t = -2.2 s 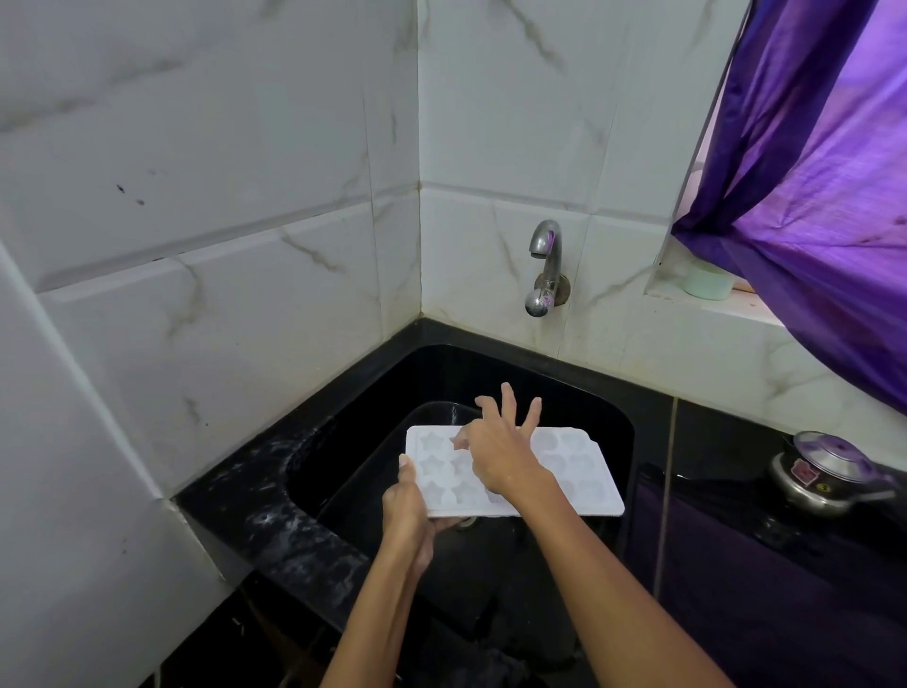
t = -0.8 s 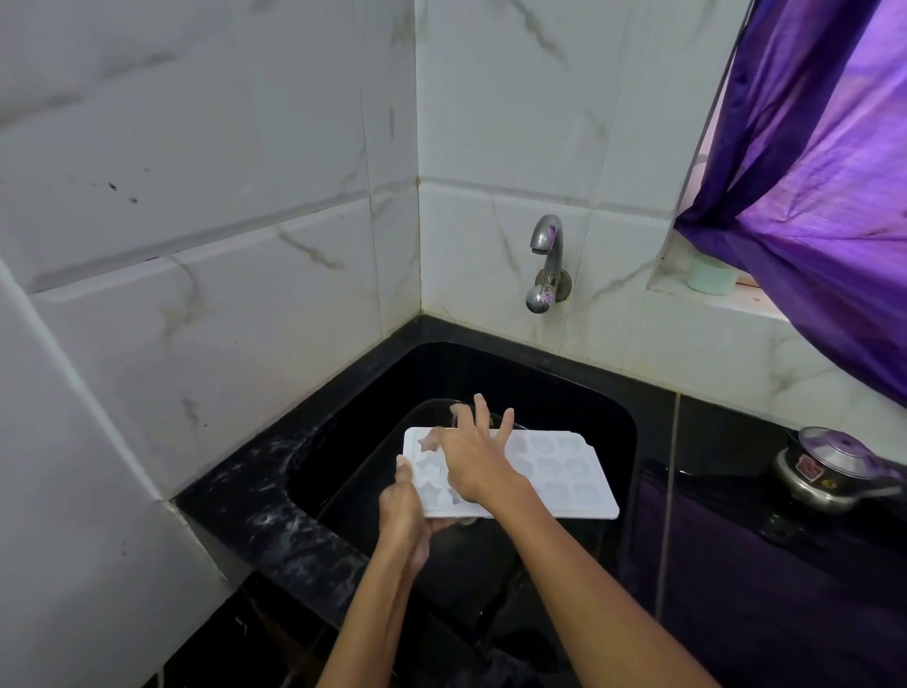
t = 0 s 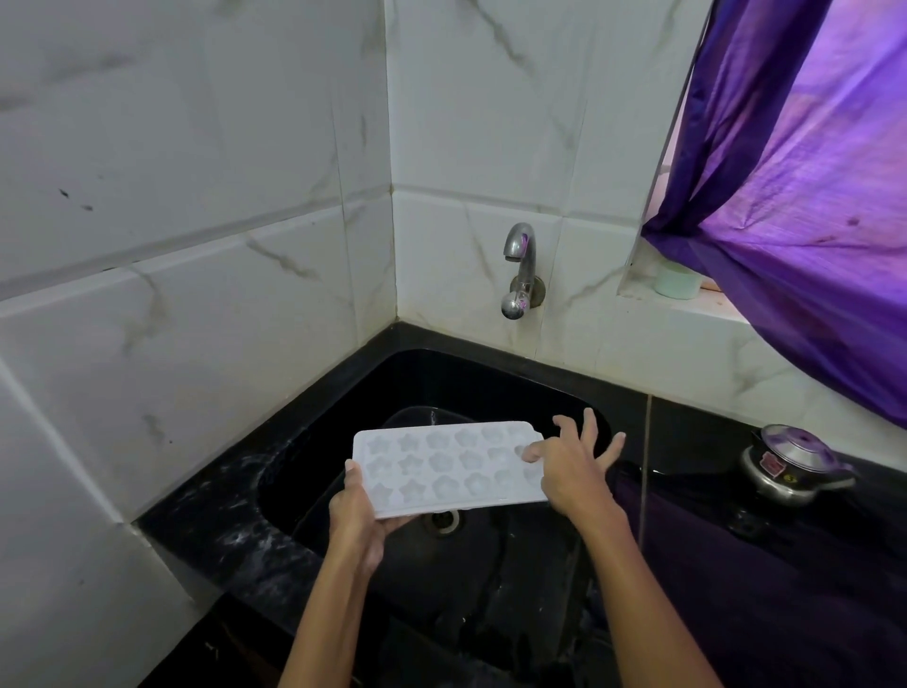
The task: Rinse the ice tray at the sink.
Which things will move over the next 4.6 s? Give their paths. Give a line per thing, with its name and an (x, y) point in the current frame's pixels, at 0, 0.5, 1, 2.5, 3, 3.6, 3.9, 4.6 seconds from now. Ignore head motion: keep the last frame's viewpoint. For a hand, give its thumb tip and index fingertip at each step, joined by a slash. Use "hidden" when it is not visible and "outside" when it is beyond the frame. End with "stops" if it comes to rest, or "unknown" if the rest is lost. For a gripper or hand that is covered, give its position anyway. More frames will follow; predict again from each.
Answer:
left hand: (355, 457)/(389, 465) (358, 461)/(394, 470) (361, 460)/(394, 469) (367, 459)/(401, 468) (366, 455)/(399, 465) (367, 451)/(401, 459) stops
right hand: (567, 474)/(522, 444) (559, 469)/(531, 453) (563, 473)/(528, 457) (554, 486)/(507, 458) (557, 488)/(504, 458) (554, 477)/(507, 458) (537, 462)/(506, 433) (531, 483)/(481, 449)

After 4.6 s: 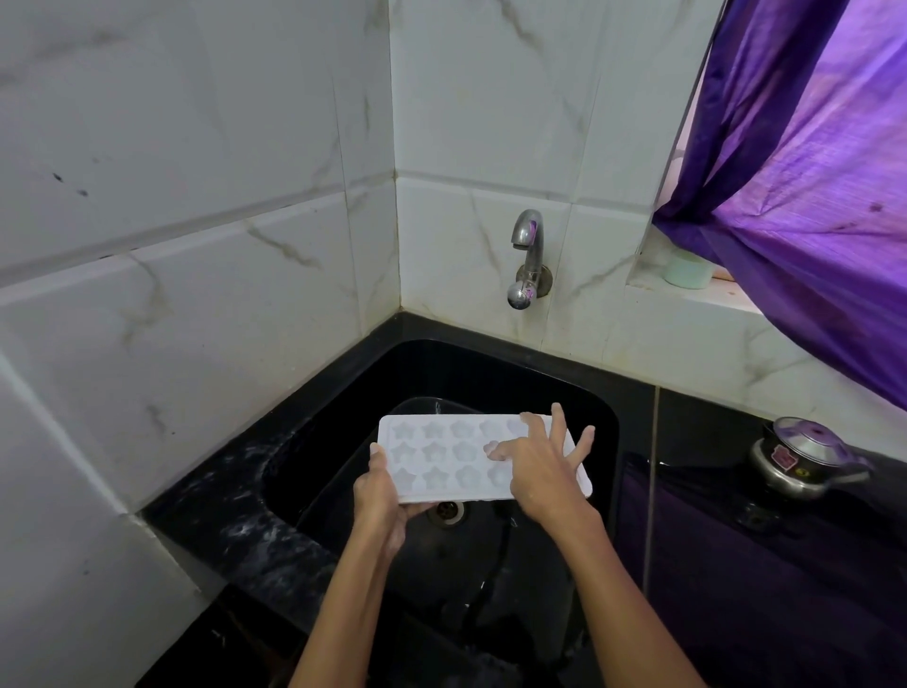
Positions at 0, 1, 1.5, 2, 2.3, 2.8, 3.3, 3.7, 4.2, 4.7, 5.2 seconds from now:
white plastic ice tray: (480, 457) (484, 457) (486, 453) (488, 454) (488, 453) (495, 456) (499, 460) (499, 459) (500, 457) (498, 457) (471, 445)
left hand: (378, 442)/(411, 452) (383, 444)/(415, 451) (384, 441)/(419, 449) (386, 441)/(420, 450) (386, 441)/(421, 450) (391, 444)/(426, 453) (395, 448)/(428, 455) (395, 447)/(429, 455) (393, 447)/(427, 455) (393, 447)/(425, 455) (374, 433)/(407, 441)
right hand: (539, 476)/(488, 442) (505, 469)/(467, 440) (507, 469)/(464, 440) (510, 472)/(463, 438) (515, 469)/(464, 438) (485, 464)/(442, 439) (478, 471)/(445, 449) (482, 473)/(447, 446) (434, 466)/(413, 451) (440, 472)/(411, 447) (596, 478)/(554, 452)

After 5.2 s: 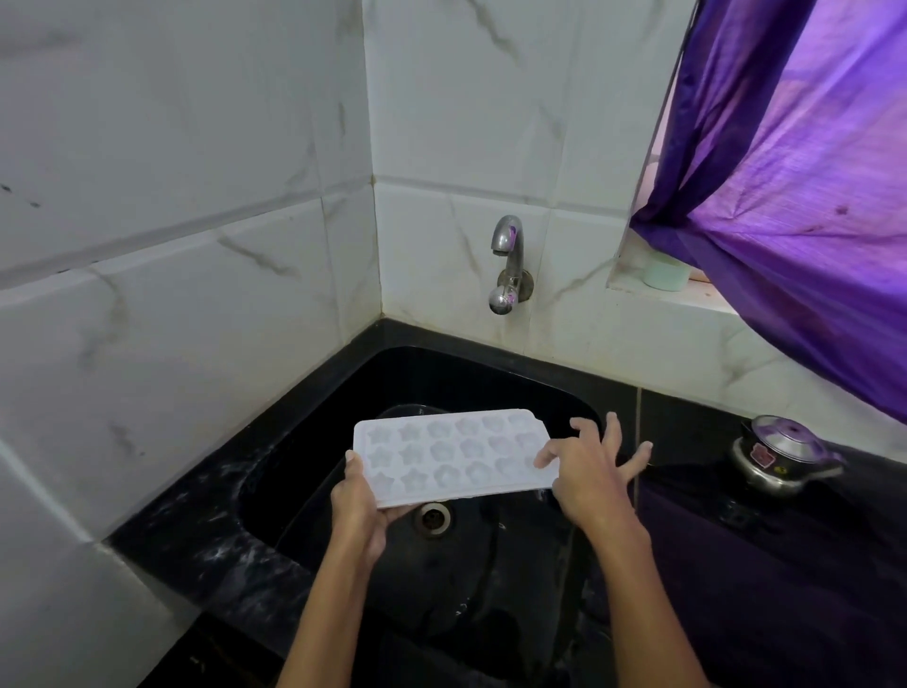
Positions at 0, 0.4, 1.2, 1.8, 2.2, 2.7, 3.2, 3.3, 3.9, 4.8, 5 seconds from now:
white plastic ice tray: (456, 455) (458, 457) (463, 457) (473, 466) (473, 468) (472, 465) (475, 470) (473, 468) (480, 467) stops
left hand: (356, 447)/(390, 453) (358, 445)/(391, 453) (363, 445)/(395, 452) (373, 449)/(407, 461) (372, 455)/(406, 465) (370, 455)/(404, 464) (374, 456)/(410, 467) stops
right hand: (582, 485)/(539, 459) (583, 495)/(531, 463) (574, 492)/(529, 451) (567, 508)/(520, 480) (572, 510)/(520, 475) (547, 508)/(485, 471) (546, 513)/(493, 483) (543, 513)/(491, 481) (514, 510)/(461, 483) stops

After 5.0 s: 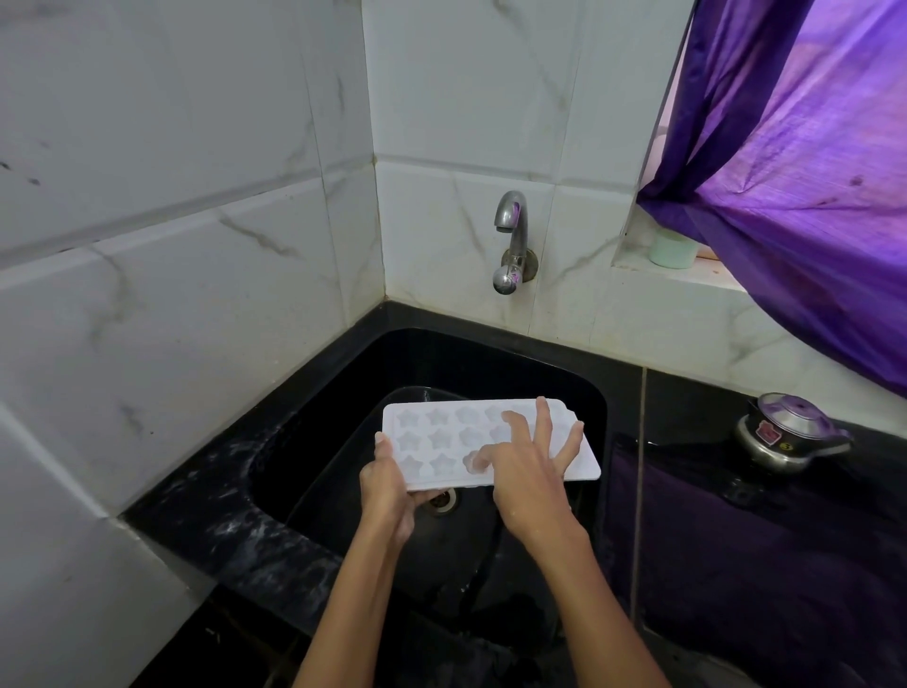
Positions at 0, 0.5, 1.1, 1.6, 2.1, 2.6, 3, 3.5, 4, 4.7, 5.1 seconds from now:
white plastic ice tray: (488, 443) (489, 443) (491, 446) (496, 444) (491, 446) (479, 452) (501, 442) (501, 433) (476, 434) (513, 346) (530, 416)
left hand: (383, 431)/(418, 441) (385, 432)/(417, 441) (387, 436)/(422, 444) (391, 436)/(430, 444) (387, 433)/(424, 444) (381, 434)/(414, 443) (396, 447)/(419, 459) (430, 475)/(445, 490) (452, 475)/(459, 493) (437, 445)/(443, 462) (459, 462)/(461, 480)
right hand: (522, 483)/(470, 457) (510, 474)/(462, 439) (476, 477)/(442, 461) (432, 482)/(403, 455) (473, 469)/(438, 414) (566, 439)/(552, 454) (593, 422)/(580, 460) (565, 395)/(566, 385) (494, 404)/(502, 384) (542, 370)/(542, 350) (547, 434)/(543, 410)

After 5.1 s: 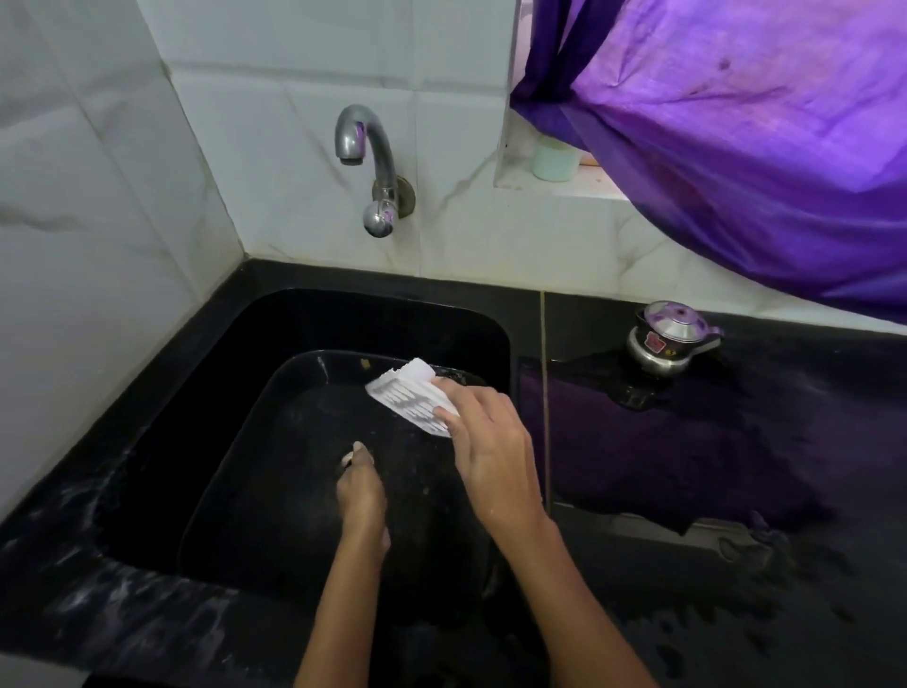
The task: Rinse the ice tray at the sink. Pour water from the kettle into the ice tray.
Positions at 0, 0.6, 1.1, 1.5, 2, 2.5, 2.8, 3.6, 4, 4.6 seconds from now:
white plastic ice tray: (415, 397) (661, 445) (682, 473) stops
small steel kettle with lid: (669, 339) (669, 339) (669, 339) (669, 339) (694, 347) (814, 381) (866, 442) (861, 466) (869, 468) (864, 450)
left hand: (360, 443)/(370, 456) (552, 443)/(551, 433) (575, 461)/(569, 449) (632, 399)/(612, 380) (676, 404)/(663, 385) (798, 453)/(762, 407) (873, 516)/(852, 451) (879, 541)/(887, 483) (879, 541)/(886, 481) (868, 525)/(825, 451)
right hand: (441, 408)/(434, 379) (763, 442)/(754, 445) (762, 467)/(768, 483) (718, 306)/(714, 314) (716, 339)/(730, 364) (859, 378)/(865, 409) outside (890, 443)/outside (901, 448)/outside outside/(902, 461)

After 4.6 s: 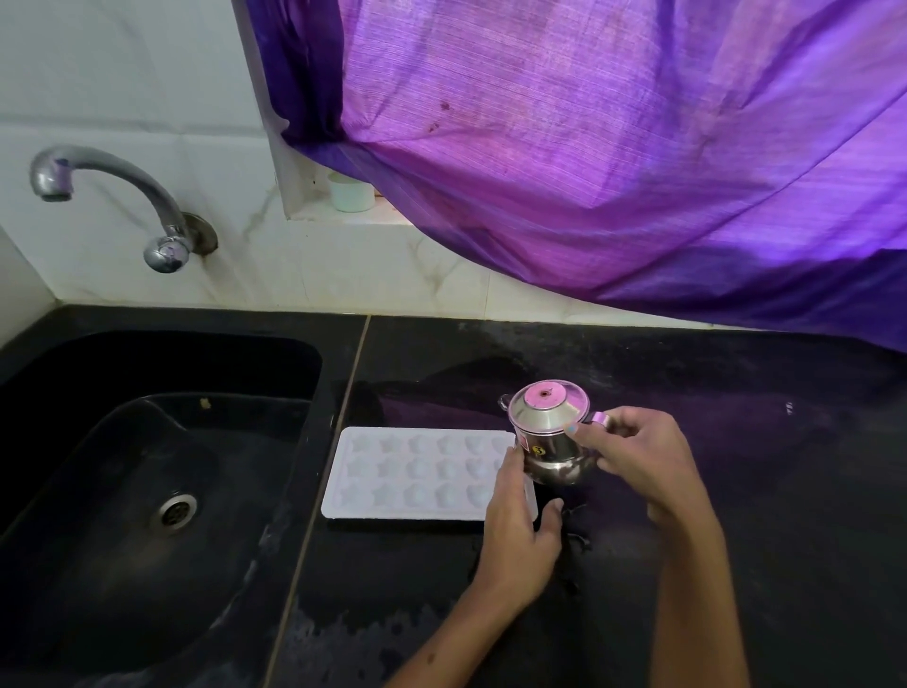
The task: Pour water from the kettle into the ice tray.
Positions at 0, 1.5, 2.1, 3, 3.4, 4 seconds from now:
small steel kettle with lid: (553, 430) (526, 410) (509, 422) (488, 410) (478, 417) (473, 421)
left hand: (558, 499)/(531, 435) (528, 492)/(504, 415) (523, 502)/(495, 427) (505, 495)/(470, 419) (498, 500)/(468, 424) (492, 500)/(466, 428)
right hand: (563, 425)/(578, 436) (545, 402)/(555, 406) (519, 401)/(536, 414) (508, 394)/(520, 393) (493, 393)/(507, 398) (487, 393)/(499, 396)

